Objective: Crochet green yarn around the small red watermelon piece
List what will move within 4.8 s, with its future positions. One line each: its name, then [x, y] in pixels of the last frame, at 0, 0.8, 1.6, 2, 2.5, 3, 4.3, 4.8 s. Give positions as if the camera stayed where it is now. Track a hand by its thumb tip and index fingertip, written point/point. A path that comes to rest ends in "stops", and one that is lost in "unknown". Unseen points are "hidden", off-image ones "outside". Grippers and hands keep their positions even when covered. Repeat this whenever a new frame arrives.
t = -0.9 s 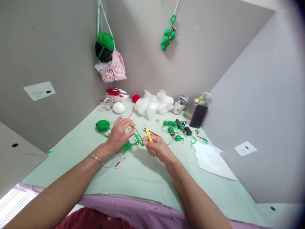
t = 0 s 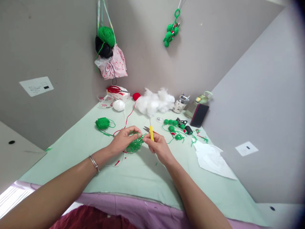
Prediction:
left hand: [142, 134]/[141, 136] [141, 137]/[141, 133] [137, 140]/[143, 136] [141, 137]/[141, 138] stops

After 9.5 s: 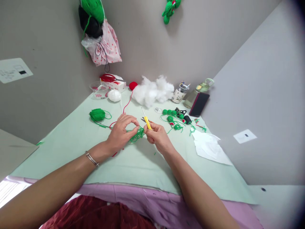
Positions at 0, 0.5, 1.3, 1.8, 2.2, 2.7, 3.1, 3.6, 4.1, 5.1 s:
left hand: [137, 126]/[137, 127] [142, 130]/[142, 130] [142, 135]/[142, 136] [141, 131]/[139, 131] [141, 127]/[140, 129] [145, 134]/[141, 136] [141, 129]/[141, 128] [132, 120]/[132, 119] [140, 128]/[142, 129] [141, 131]/[142, 132]

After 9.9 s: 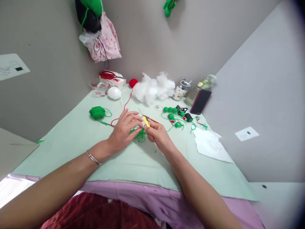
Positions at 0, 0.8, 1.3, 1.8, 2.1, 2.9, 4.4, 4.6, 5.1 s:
yellow crochet hook: [146, 122] [146, 121] [144, 125] [144, 126] [154, 118] [165, 111] [149, 122] stops
tangled green yarn with crochet piece: [139, 134] [135, 136] [137, 137] [138, 138] [140, 135] [107, 107] [137, 127] stops
left hand: [139, 127]/[143, 128] [140, 122]/[137, 124] [142, 125]/[140, 126] [142, 129]/[141, 126] [144, 131]/[142, 132] [108, 100]/[107, 99] [141, 123]/[138, 127] [139, 119]/[139, 125] [141, 126]/[139, 127]
right hand: [144, 129]/[147, 130] [142, 128]/[145, 131] [138, 131]/[141, 134] [141, 132]/[144, 134] [148, 123]/[149, 125] [161, 118]/[161, 121] [142, 127]/[144, 129] stops

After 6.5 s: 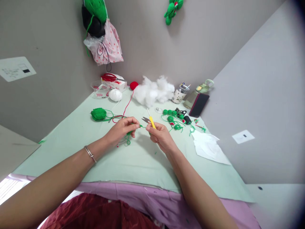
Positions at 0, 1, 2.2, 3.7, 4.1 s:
yellow crochet hook: [152, 122] [149, 125] [149, 126] [164, 116] [154, 123]
tangled green yarn with crochet piece: [132, 131] [133, 129] [138, 129] [141, 128] [141, 127]
left hand: [141, 126]/[139, 128] [141, 132]/[141, 132] [141, 128]/[139, 136] [143, 131]/[143, 133] [143, 131]/[140, 133]
right hand: [146, 127]/[149, 130] [142, 131]/[144, 134] [145, 130]/[148, 134] [158, 120]/[155, 125] [146, 128]/[146, 127]

